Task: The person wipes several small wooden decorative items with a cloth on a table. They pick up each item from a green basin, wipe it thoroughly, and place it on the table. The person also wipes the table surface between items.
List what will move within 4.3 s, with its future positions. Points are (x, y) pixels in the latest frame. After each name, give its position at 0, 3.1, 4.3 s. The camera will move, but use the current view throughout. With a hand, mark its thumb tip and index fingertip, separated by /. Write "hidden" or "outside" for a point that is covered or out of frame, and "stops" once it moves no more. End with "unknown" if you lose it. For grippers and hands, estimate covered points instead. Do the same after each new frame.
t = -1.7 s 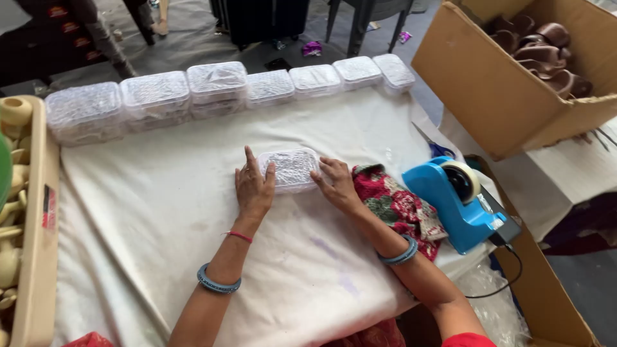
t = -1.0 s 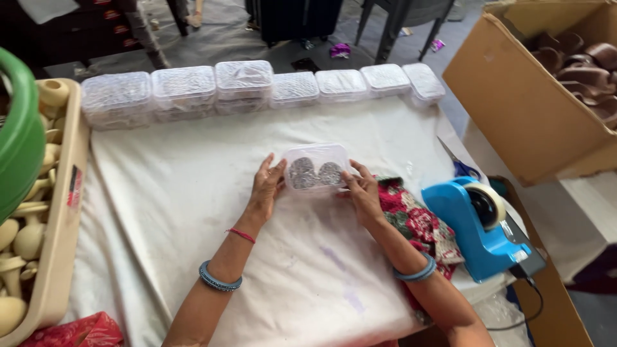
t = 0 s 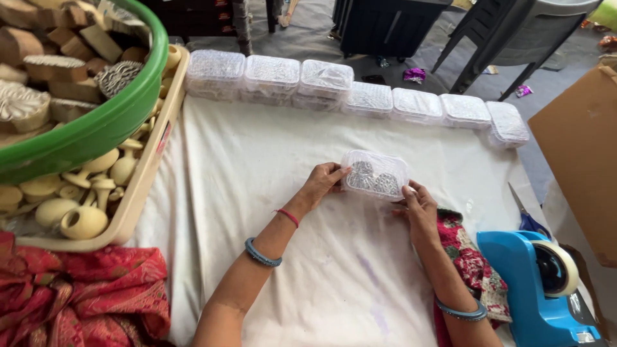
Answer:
clear plastic lidded box: (374, 175) (383, 171) (383, 161)
left hand: (349, 166)/(349, 173) outside (314, 175)/(319, 176)
right hand: (406, 186)/(403, 179) (412, 177)/(411, 174) (416, 175)/(415, 171)

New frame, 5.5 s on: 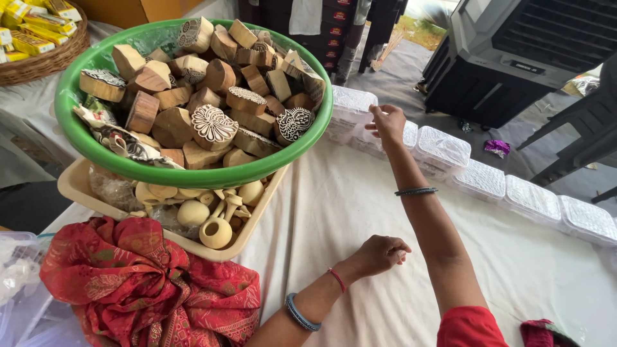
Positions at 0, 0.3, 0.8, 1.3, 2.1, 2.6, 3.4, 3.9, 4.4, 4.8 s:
red and green floral cloth: (546, 335) (546, 335) (546, 335) (546, 335) outside (500, 327) (466, 301) stops
carved floral wooden printing block: (213, 126) (213, 126) (213, 126) (213, 126) (213, 126) (213, 126) (213, 126) (216, 121) (212, 119) (207, 92)
left hand: (402, 251)/(408, 253) (402, 252)/(407, 254) (401, 254)/(407, 255) (399, 252)/(404, 254) (400, 254)/(404, 253) (398, 255)/(403, 254) (302, 124)/(300, 106) (221, 100)/(194, 78) (223, 144)/(201, 81) (230, 114)/(186, 42)
right hand: (373, 106)/(374, 108) (364, 109)/(380, 107) (346, 117)/(369, 89) (343, 120)/(370, 89) outside/(543, 337) (539, 305)/(529, 286) (497, 288)/(504, 266) (497, 289)/(503, 266) (497, 290)/(503, 267) (491, 291)/(500, 266)

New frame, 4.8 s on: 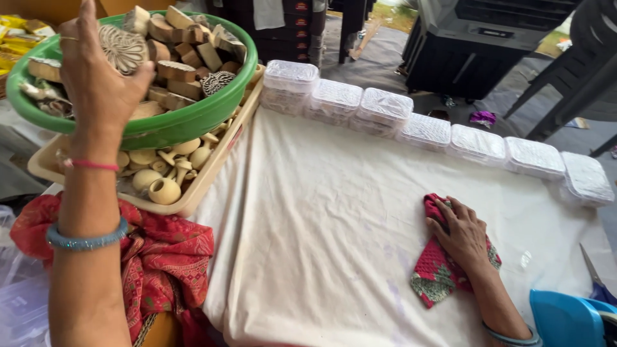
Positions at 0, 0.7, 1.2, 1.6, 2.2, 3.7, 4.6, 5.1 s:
red and green floral cloth: (443, 258) (432, 255) (448, 217) (406, 204) (399, 197) (401, 196) (404, 197) (423, 206)
carved floral wooden printing block: (121, 49) (404, 204) (404, 201) (403, 196) hidden hidden hidden (406, 204)
left hand: (155, 73)/(98, 11) (410, 220)/(412, 175) (405, 222)/(405, 174) (394, 215)/(399, 170) (396, 221)/(395, 169) (400, 227)/(400, 173) (401, 225)/(405, 174) (402, 223)/(406, 174)
right hand: (430, 222)/(438, 200) (431, 257)/(441, 229) (452, 228)/(454, 205) (413, 226)/(406, 207) (406, 211)/(400, 195) (411, 212)/(404, 195) (412, 208)/(408, 192) (431, 223)/(429, 204)

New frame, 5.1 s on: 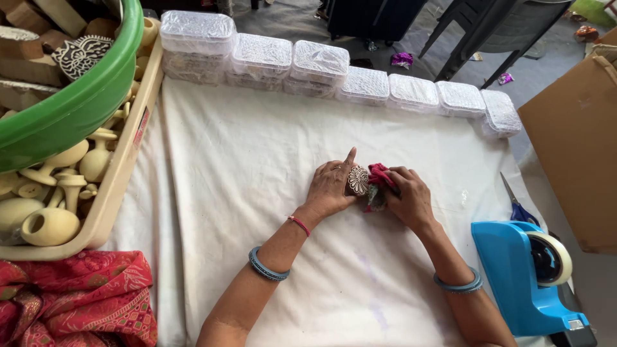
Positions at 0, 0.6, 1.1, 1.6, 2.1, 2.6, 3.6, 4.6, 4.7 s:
carved floral wooden printing block: (358, 179) (362, 174) (364, 178) (364, 171) (370, 178) (364, 170) (367, 172) (358, 169) (354, 166)
left hand: (355, 198)/(354, 147) (369, 196)/(364, 143) (371, 201)/(369, 147) (369, 189)/(348, 137) (374, 202)/(376, 156) (371, 192)/(366, 152) (377, 194)/(367, 155) (362, 173)/(360, 160) (357, 170)/(355, 160)
right hand: (384, 194)/(379, 175) (380, 194)/(377, 175) (377, 189)/(378, 170) (389, 179)/(388, 164) (392, 174)/(387, 165) (372, 188)/(380, 170) (376, 185)/(382, 167) (378, 191)/(382, 168) (377, 195)/(379, 170)

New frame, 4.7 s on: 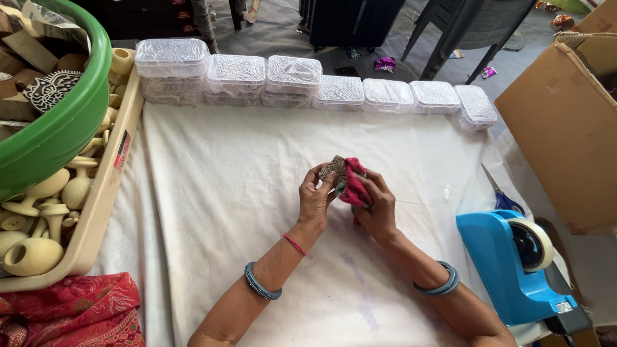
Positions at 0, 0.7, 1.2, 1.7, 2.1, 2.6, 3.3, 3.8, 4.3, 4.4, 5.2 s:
carved floral wooden printing block: (334, 172) (335, 171) (345, 174) (341, 173) (345, 174) (343, 175) (343, 171) (342, 173) (348, 173) (348, 173) (336, 165)
left hand: (336, 175)/(334, 166) (339, 178)/(328, 161) (342, 179)/(337, 164) (338, 176)/(330, 167) (342, 179)/(330, 175) (348, 185)/(336, 160) (341, 179)/(336, 167) (338, 177)/(331, 167) (347, 182)/(342, 171) (347, 182)/(341, 171) (341, 193)/(331, 156)
right hand: (357, 198)/(356, 173) (345, 201)/(357, 166) (351, 190)/(364, 173) (347, 198)/(362, 163) (352, 200)/(362, 173) (343, 198)/(362, 168) (347, 197)/(365, 177) (349, 196)/(364, 168) (347, 195)/(368, 164) (348, 194)/(367, 172) (350, 200)/(342, 175)

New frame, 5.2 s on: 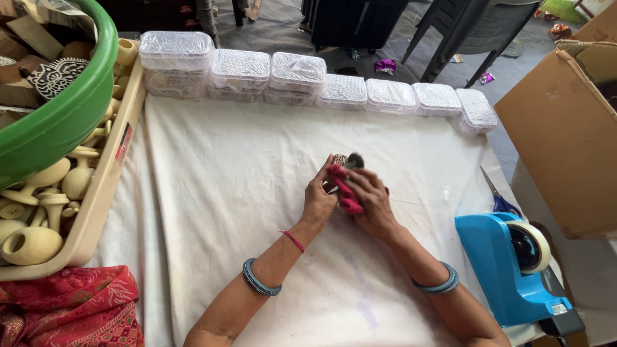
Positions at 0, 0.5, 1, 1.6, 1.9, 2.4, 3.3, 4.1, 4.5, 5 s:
red and green floral cloth: (348, 187) (347, 189) (353, 187) (348, 188) (356, 183) (358, 185) (348, 191) (353, 185) (346, 188) (368, 190)
left hand: (343, 192)/(333, 154) (347, 192)/(338, 159) (338, 180)/(325, 155) (347, 189)/(338, 158) (346, 189)/(338, 157) (348, 185)/(333, 153) (346, 191)/(346, 161) (345, 186)/(340, 154) (342, 190)/(342, 158) (341, 179)/(329, 153)
right hand: (351, 199)/(344, 174) (348, 202)/(344, 174) (360, 203)/(352, 173) (352, 202)/(346, 174) (357, 203)/(352, 169) (359, 200)/(352, 171) (358, 205)/(348, 173) (354, 204)/(353, 171) (351, 207)/(347, 175) (363, 197)/(362, 172)

